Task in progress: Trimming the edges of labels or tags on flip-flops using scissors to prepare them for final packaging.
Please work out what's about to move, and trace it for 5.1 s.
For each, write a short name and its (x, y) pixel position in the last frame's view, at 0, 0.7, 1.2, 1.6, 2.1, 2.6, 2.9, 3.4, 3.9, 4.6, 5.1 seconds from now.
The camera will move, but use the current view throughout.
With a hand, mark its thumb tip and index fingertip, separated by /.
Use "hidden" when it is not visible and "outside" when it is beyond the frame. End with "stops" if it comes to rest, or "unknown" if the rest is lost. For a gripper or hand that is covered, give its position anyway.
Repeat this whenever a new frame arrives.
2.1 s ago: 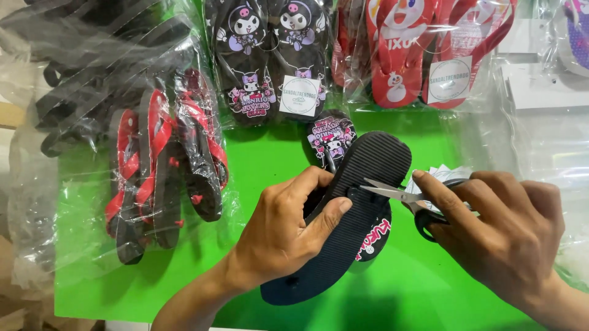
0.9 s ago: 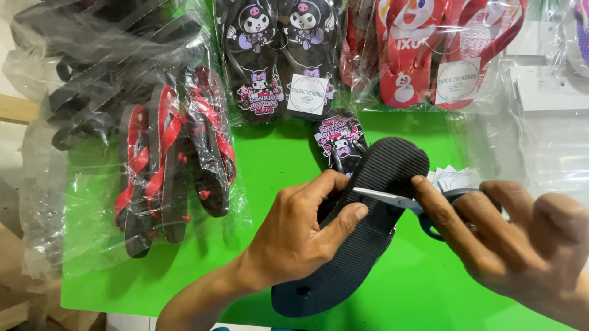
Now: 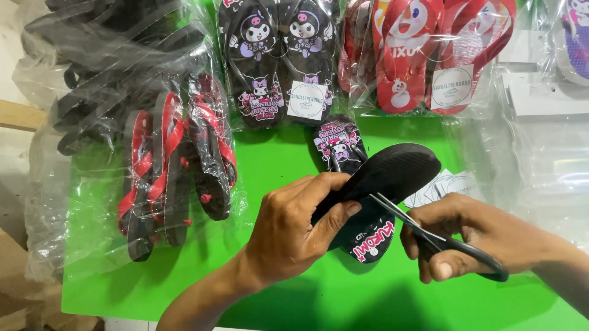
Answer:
black Kuromi flip-flop: (364, 193) (373, 210) (370, 211) (367, 207) (364, 202) (363, 201) (359, 195) (365, 195) (349, 223) (348, 213) (353, 221)
black-handled scissors: (428, 237) (431, 236) (416, 230) (412, 230) (426, 224) (478, 174) (492, 159) (434, 156) (417, 162) (408, 201) (384, 201)
left hand: (356, 205)/(352, 188) (362, 213)/(366, 193) (358, 204)/(366, 189) (355, 197)/(363, 181) (349, 194)/(354, 178) (353, 198)/(353, 184) (359, 209)/(361, 185) (375, 213)/(360, 188) (382, 236)/(357, 142) (320, 173)/(291, 119) (341, 194)/(303, 128)
right hand: (438, 269)/(416, 263) (440, 268)/(419, 257) (396, 270)/(415, 227) (385, 238)/(429, 223) (398, 255)/(420, 213) (434, 193)/(444, 154) (451, 196)/(439, 150) (388, 211)/(399, 127) (392, 207)/(367, 138) (379, 220)/(391, 193) (405, 211)/(377, 188)

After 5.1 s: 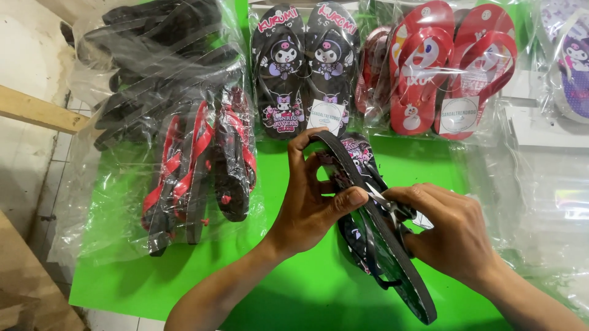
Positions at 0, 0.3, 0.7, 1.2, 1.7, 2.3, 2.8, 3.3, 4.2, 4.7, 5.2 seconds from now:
black Kuromi flip-flop: (370, 221) (370, 220) (371, 221) (355, 208) (344, 205) (347, 210) (347, 211) (347, 208) (343, 212) stops
black-handled scissors: (394, 211) (392, 211) (393, 212) (416, 206) (383, 222) (378, 226) (377, 226) (378, 224) (393, 232) stops
left hand: (361, 194)/(328, 137) (363, 199)/(326, 139) (364, 204)/(326, 140) (366, 207)/(318, 134) (344, 204)/(303, 163) (342, 217)/(304, 174) (341, 214)/(303, 173) (342, 220)/(304, 172) (351, 227)/(319, 172) stops
right hand: (413, 222)/(388, 198) (407, 211)/(390, 202) (386, 209)/(396, 210) (388, 213)/(397, 196) (356, 257)/(365, 195) (352, 266)/(374, 205) (350, 263)/(376, 209) (351, 261)/(379, 210) (365, 275)/(397, 216) (365, 264)/(396, 217) (367, 265)/(397, 219)

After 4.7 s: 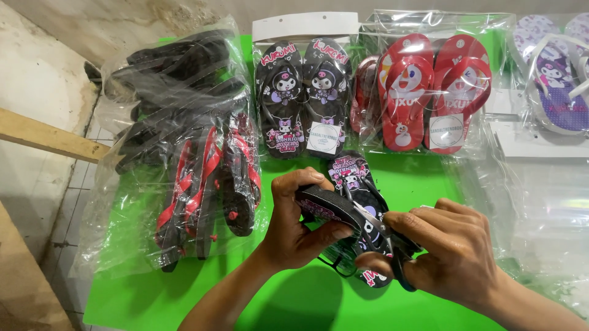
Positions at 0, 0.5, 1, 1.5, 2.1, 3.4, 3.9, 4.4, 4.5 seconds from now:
black Kuromi flip-flop: (337, 216) (335, 216) (337, 217) (337, 223) (337, 224) (334, 228) (335, 232) (338, 232) (341, 234)
black-handled scissors: (387, 235) (388, 236) (390, 238) (394, 243) (396, 244) (404, 247) (409, 247) (415, 243) (417, 240)
left hand: (346, 228)/(316, 182) (344, 228)/(318, 182) (349, 231)/(330, 196) (351, 241)/(329, 205) (353, 241)/(330, 207) (358, 250)/(334, 213) (363, 252)/(339, 214) (364, 253)/(338, 212) (366, 254)/(346, 215)
right hand: (362, 267)/(388, 223) (363, 268)/(390, 225) (368, 285)/(392, 226) (367, 277)/(398, 238) (374, 291)/(396, 231) (382, 275)/(412, 239) (388, 293)/(413, 242) (393, 283)/(413, 231) (401, 294)/(413, 233)

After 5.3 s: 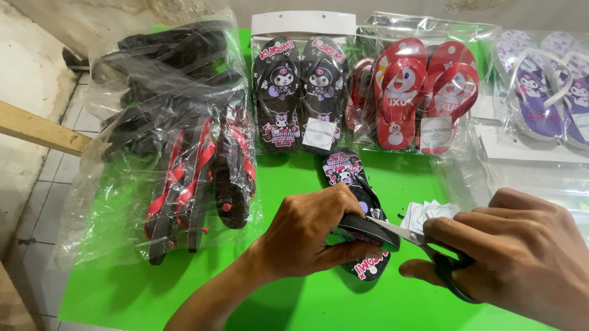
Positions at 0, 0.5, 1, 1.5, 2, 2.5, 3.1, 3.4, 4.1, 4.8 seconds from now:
black Kuromi flip-flop: (350, 230) (354, 233) (355, 231) (337, 205) (339, 196) (341, 194) (336, 194) (334, 195) (332, 196) (329, 195)
black-handled scissors: (423, 242) (424, 244) (437, 243) (433, 228) (419, 224) (416, 223) (423, 227) stops
left hand: (378, 250)/(359, 217) (381, 251)/(360, 222) (374, 246)/(360, 215) (360, 217)/(367, 196) (363, 208)/(377, 187) (363, 208)/(377, 188) (364, 207)/(359, 194) (367, 209)/(361, 195) (365, 209)/(361, 195) (362, 209)/(360, 199)
right hand: (401, 271)/(437, 248) (407, 292)/(427, 247) (418, 277)/(447, 250) (417, 261)/(434, 219) (400, 252)/(419, 213) (395, 253)/(417, 212) (408, 257)/(429, 227) (409, 252)/(435, 229) (414, 264)/(434, 231) (410, 253)/(432, 230)

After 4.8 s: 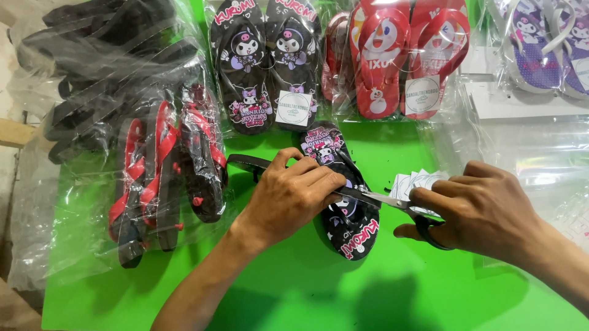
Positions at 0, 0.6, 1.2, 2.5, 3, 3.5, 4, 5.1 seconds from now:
black Kuromi flip-flop: (306, 179) (306, 181) (305, 181) (315, 144) (286, 153) (285, 157) (287, 155) (290, 163)
black-handled scissors: (410, 208) (404, 206) (400, 207) (452, 141) (411, 202) (400, 200) stops
left hand: (343, 192)/(340, 181) (344, 190)/(338, 182) (347, 191)/(336, 187) (336, 226)/(309, 228) (344, 196)/(344, 195) (347, 208)/(352, 198) (347, 205)/(350, 198) (349, 207)/(347, 208)
right hand: (397, 233)/(420, 207) (397, 241)/(418, 206) (392, 229)/(412, 206) (409, 155)/(420, 146) (390, 229)/(399, 190) (382, 232)/(406, 196) (383, 219)/(412, 196) (379, 231)/(410, 197)

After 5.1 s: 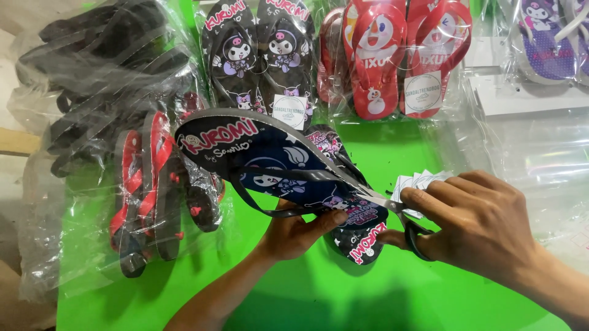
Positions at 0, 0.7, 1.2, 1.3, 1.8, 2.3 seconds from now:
black Kuromi flip-flop: (281, 172) (282, 171) (287, 168) (287, 166) (290, 164) (294, 164)
left hand: (342, 216)/(342, 215) (340, 213)/(343, 204) (343, 215)/(349, 203) (343, 215)/(348, 207) (344, 215)/(346, 206) (345, 214)/(344, 217)
right hand: (374, 239)/(405, 204) (375, 224)/(402, 201) (372, 228)/(401, 205) (370, 227)/(402, 202) (367, 236)/(400, 205) (365, 233)/(399, 208)

